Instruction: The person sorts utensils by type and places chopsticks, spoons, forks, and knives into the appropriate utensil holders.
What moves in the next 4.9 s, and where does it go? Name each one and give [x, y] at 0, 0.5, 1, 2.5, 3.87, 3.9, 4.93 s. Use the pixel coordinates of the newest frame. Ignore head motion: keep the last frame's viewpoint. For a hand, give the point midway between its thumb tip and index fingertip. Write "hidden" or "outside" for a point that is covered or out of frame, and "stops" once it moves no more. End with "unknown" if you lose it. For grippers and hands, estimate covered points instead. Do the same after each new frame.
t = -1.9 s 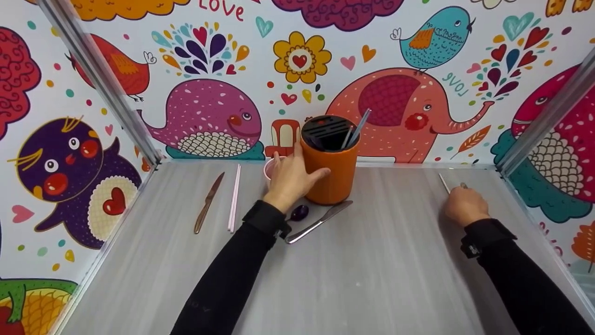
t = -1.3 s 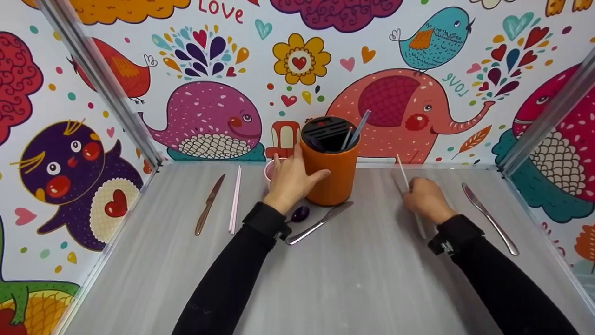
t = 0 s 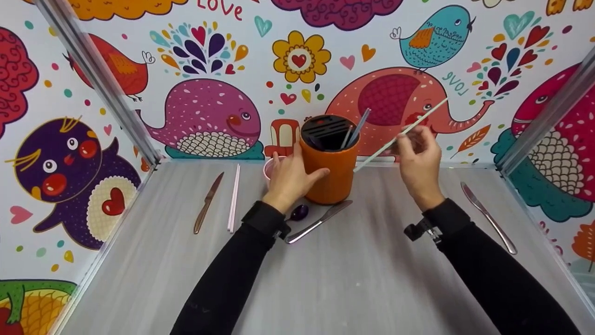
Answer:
pale green straw: [401, 136] [412, 117] [378, 128] [354, 133] stops
right hand: [399, 137] [405, 121] [376, 131] [354, 143] [427, 193] [432, 196] unknown

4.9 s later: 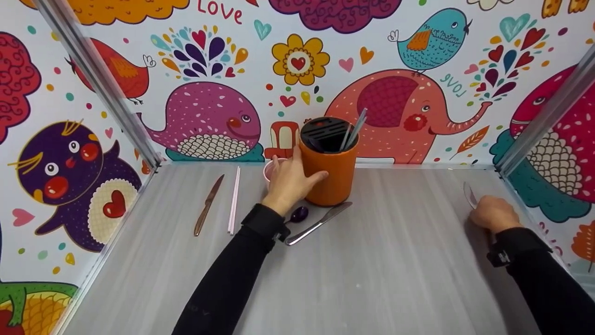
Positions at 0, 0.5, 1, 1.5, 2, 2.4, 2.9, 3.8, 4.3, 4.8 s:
silver table knife: hidden hidden [467, 211] [426, 207] [374, 211] [327, 198] [299, 171] [280, 180] [278, 182] [266, 178]
left hand: [314, 161] [312, 162] [306, 161] [274, 160] [268, 173] [277, 179] [278, 182] stops

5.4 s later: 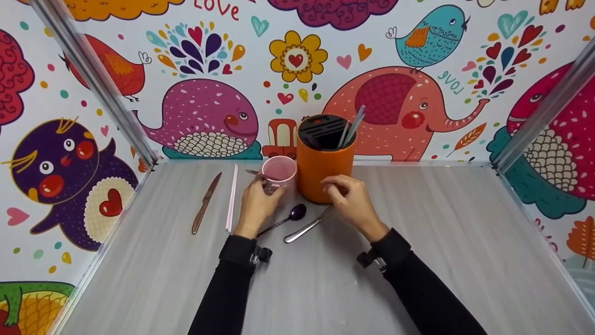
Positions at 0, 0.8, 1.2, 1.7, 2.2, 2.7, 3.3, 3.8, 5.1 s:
purple metal spoon: [281, 223] [281, 223] [281, 223] [281, 223] [283, 221] [286, 221] [299, 209] [301, 189] [316, 144]
left hand: [276, 184] [276, 185] [273, 192] [268, 211] [276, 226] [277, 228] [297, 215] [305, 197] [325, 143]
right hand: [325, 189] [342, 190] [355, 176] [350, 157] [345, 156] unknown

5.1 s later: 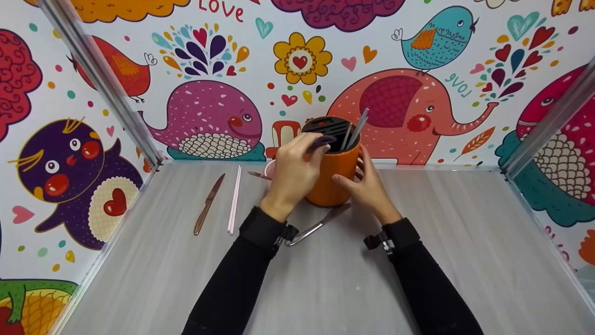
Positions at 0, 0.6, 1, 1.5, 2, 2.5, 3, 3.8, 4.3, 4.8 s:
silver table knife: [320, 224] [320, 224] [320, 224] [320, 224] [320, 224] [320, 224] [320, 224] [320, 220] [324, 224] [307, 194]
left hand: [328, 146] [333, 151] [334, 151] [334, 153] [332, 163] [322, 216] [318, 236] [310, 229] [319, 230] [307, 205]
right hand: [346, 161] [346, 161] [346, 162] [346, 161] [347, 162] [347, 162] [347, 163] [347, 163] [348, 163] [348, 180]

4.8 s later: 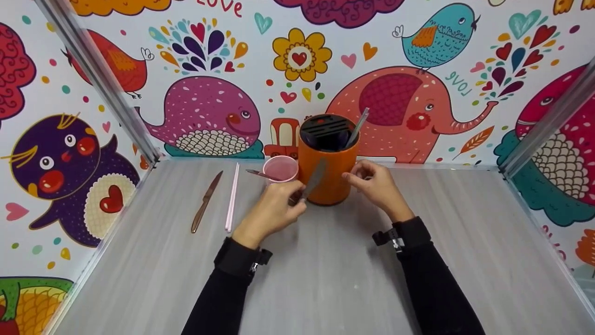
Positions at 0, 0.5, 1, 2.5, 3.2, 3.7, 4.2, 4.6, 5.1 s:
silver table knife: [306, 193] [288, 169] [274, 160] [281, 176] [266, 172] stops
left hand: [305, 203] [290, 182] [280, 165] [284, 182] [279, 181] [256, 195] [234, 205] [229, 210] [229, 211]
right hand: [346, 178] [316, 196] [292, 191] [289, 189] [290, 190] [290, 191] [295, 191] [313, 202] [346, 181]

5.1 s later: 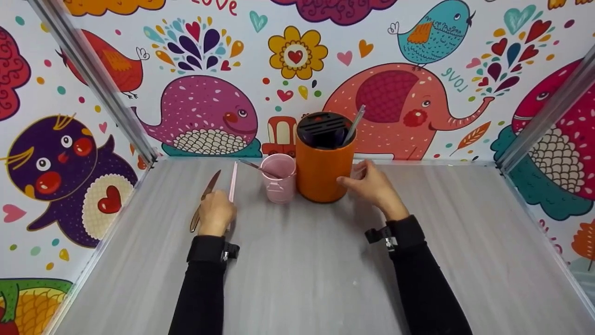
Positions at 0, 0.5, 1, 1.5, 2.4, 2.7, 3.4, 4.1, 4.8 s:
pink straw: [231, 194] [231, 193] [224, 173] [219, 153] [276, 137] [298, 134] [322, 114] [324, 116] [349, 128]
left hand: [227, 210] [228, 206] [225, 184] [223, 169] [280, 153] [305, 146] [332, 123] [334, 123] [351, 134]
right hand: [344, 179] [341, 164] stops

